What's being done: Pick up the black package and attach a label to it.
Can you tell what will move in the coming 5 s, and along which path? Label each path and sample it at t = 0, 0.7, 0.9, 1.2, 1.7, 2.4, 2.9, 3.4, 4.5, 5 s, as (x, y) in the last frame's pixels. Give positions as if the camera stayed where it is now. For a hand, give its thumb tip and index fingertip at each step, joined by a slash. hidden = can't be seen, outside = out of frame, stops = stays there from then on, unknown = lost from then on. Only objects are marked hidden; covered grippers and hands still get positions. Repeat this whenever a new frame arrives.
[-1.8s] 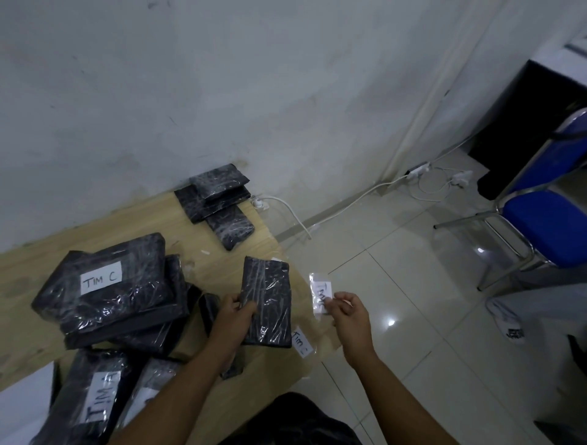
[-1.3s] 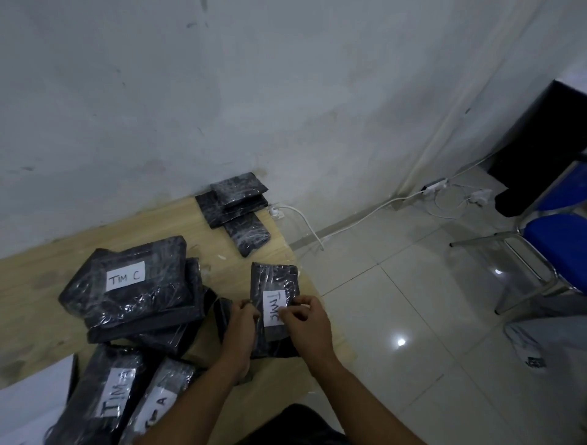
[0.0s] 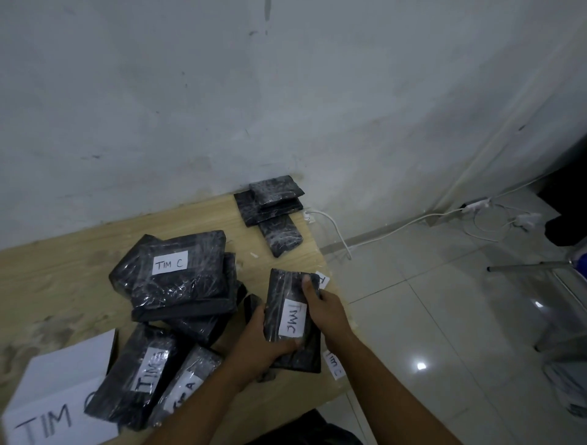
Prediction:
narrow black package (TIM C): (293, 319) (275, 305) (270, 301) (267, 299) (282, 301) (294, 310) (301, 318) (301, 323) (258, 260) (247, 265)
white TIM C label: (293, 318) (278, 306) (275, 305) (271, 305) (285, 306) (293, 307) (297, 314) (297, 318) (257, 263) (239, 268)
left hand: (303, 343)/(284, 307) (291, 331)/(261, 289) (288, 325)/(259, 286) (285, 325)/(255, 285) (295, 327)/(268, 284) (302, 334)/(283, 291) (308, 337)/(290, 296) (307, 319)/(295, 300) (209, 223)/(205, 216) (215, 203)/(212, 197)
right hand: (299, 280)/(295, 300) (302, 288)/(301, 293) (283, 297)/(287, 299) (274, 303)/(281, 303) (288, 292)/(292, 295) (290, 291)/(291, 293) (302, 280)/(311, 269) (310, 276)/(323, 272) (270, 258)/(275, 252) (260, 229)/(266, 233)

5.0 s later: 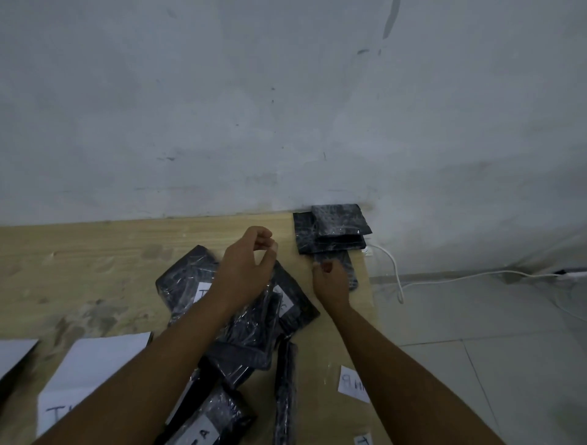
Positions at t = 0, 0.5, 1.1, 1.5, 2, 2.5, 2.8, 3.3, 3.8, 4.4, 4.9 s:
square black package (Tim C): (340, 220) (341, 220) (348, 242) (348, 321) (348, 386) (344, 399) (340, 403) (344, 401) (344, 403) (350, 411) (338, 395)
white Tim C label: (363, 439) (363, 439) (363, 439) (363, 439) (358, 435) (359, 439) (388, 415) (357, 387) (349, 389) (348, 400) (336, 386)
left hand: (274, 243)/(272, 234) (280, 229)/(277, 222) (323, 271)/(309, 260) (352, 337)/(335, 307) (352, 403)/(331, 361) (343, 413)/(332, 381) (347, 420)/(322, 371) (333, 395)/(327, 371) (347, 421)/(333, 373) (345, 433)/(337, 381) (334, 376)/(329, 362)
right hand: (314, 265)/(319, 270) (325, 223)/(337, 222) (371, 276)/(371, 261) (389, 353)/(393, 326) outside outside (402, 433)/(415, 428) (367, 411)/(385, 398) (357, 402)/(376, 374) (373, 373)/(386, 370) (343, 382)/(368, 352)

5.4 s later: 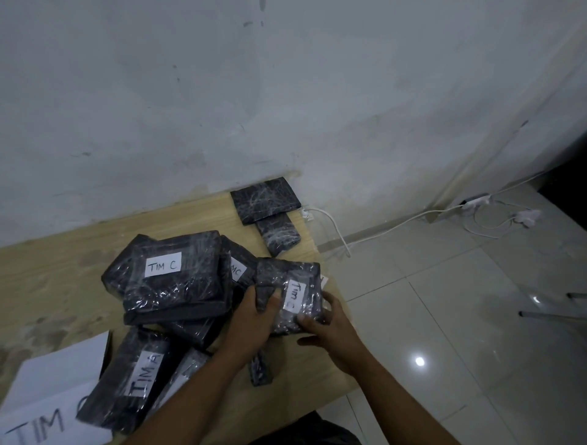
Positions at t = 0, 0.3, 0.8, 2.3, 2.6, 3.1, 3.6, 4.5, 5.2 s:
square black package (Tim C): (289, 295) (303, 269) (245, 241) (241, 248) stops
white Tim C label: (294, 295) (303, 268) (239, 243) (234, 251) stops
wide flat black package (TIM B): (265, 200) (265, 200) (265, 200) (278, 201) (299, 252) (284, 329) (270, 339) (272, 343) (296, 321)
white TIM B label: (315, 315) (315, 315) (315, 315) (315, 315) (315, 315) (315, 315) (310, 314) (307, 316) (323, 303)
left hand: (280, 291)/(276, 285) (257, 258)/(250, 246) (206, 209)/(200, 202) (237, 204)/(221, 193) (293, 253)/(263, 232) (277, 319)/(273, 314) (263, 325)/(260, 318) (263, 327)/(261, 321) (280, 305)/(276, 305)
right hand: (297, 321)/(315, 290) (306, 282)/(320, 273) (256, 246)/(267, 239) (305, 202)/(306, 198) (330, 240)/(331, 238) (322, 316)/(327, 300) (306, 326)/(314, 304) (309, 308)/(307, 305) (329, 294)/(331, 286)

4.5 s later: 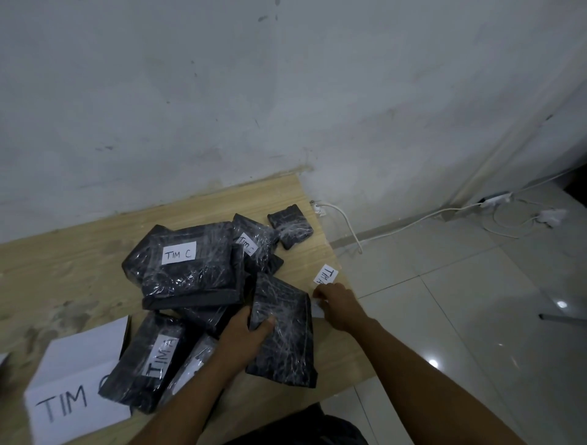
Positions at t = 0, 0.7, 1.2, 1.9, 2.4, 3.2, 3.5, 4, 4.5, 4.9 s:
wide flat black package (TIM B): (283, 330) (306, 309) (309, 304) (315, 316) (311, 311) (317, 321) (319, 340) (330, 351) stops
white TIM B label: (317, 308) (333, 294) (319, 302) (319, 316) (315, 311) (319, 318) (320, 335) (336, 344) stops
left hand: (274, 315)/(272, 310) (290, 294)/(287, 295) (324, 314)/(295, 293) (323, 344)/(297, 291) (314, 323)/(293, 287) (283, 290)/(270, 269) (279, 282)/(275, 267) (287, 272)/(285, 262) (287, 271)/(286, 262) (286, 264)/(285, 260)
right hand: (319, 301)/(317, 298) (339, 286)/(341, 279) (323, 296)/(335, 292) (327, 277)/(341, 285) (315, 276)/(334, 286) (330, 328)/(338, 288) (333, 340)/(331, 317) (344, 328)/(346, 307) (300, 241)/(309, 229) (286, 244)/(302, 230)

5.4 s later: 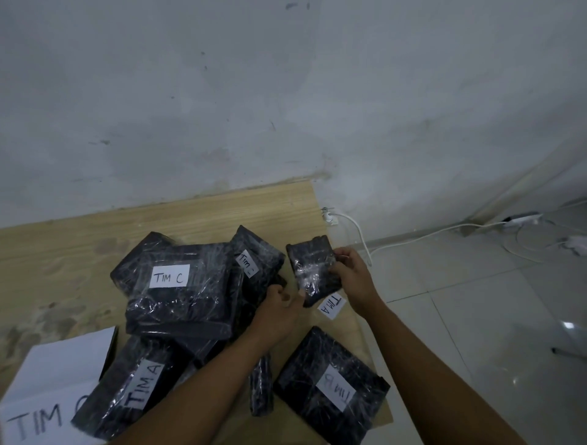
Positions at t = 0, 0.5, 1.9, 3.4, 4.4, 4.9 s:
small black package (TIM A): (314, 269) (299, 317) (291, 333) (311, 331) (310, 337) (290, 334)
white TIM A label: (331, 305) (331, 305) (331, 297) (317, 328) (315, 333) (298, 327)
left hand: (304, 287)/(286, 283) (301, 304)/(288, 302) (287, 316)/(284, 310) (306, 317)/(300, 316) (286, 303)/(296, 323) (254, 300)/(276, 328)
right hand: (331, 265)/(331, 257) (352, 305)/(351, 304) (336, 298)/(339, 293) (332, 328)/(327, 324) (337, 318)/(326, 339) (329, 312)/(309, 328)

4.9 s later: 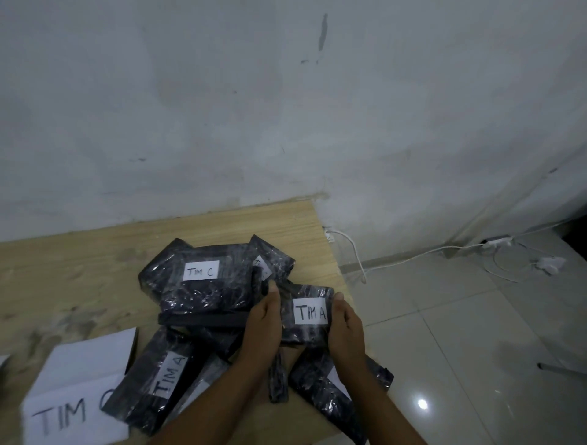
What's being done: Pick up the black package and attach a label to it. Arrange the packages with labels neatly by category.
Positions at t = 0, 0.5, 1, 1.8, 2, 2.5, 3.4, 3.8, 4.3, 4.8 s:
small black package (TIM A): (305, 314) (197, 333) (8, 368) outside outside outside outside stops
white TIM A label: (310, 311) (196, 334) outside outside outside outside outside stops
large black package (TIM C): (207, 278) (207, 278) (207, 278) (207, 278) (207, 278) (207, 278) (207, 278) (207, 278) (219, 280) (214, 260)
left hand: (275, 284)/(291, 312) (117, 326)/(152, 335) outside outside outside outside outside outside (113, 311)/(127, 300) (125, 284)/(132, 267)
right hand: (337, 296)/(319, 315) (196, 324)/(182, 337) outside outside outside outside outside outside (179, 302)/(202, 296) (200, 286)/(222, 277)

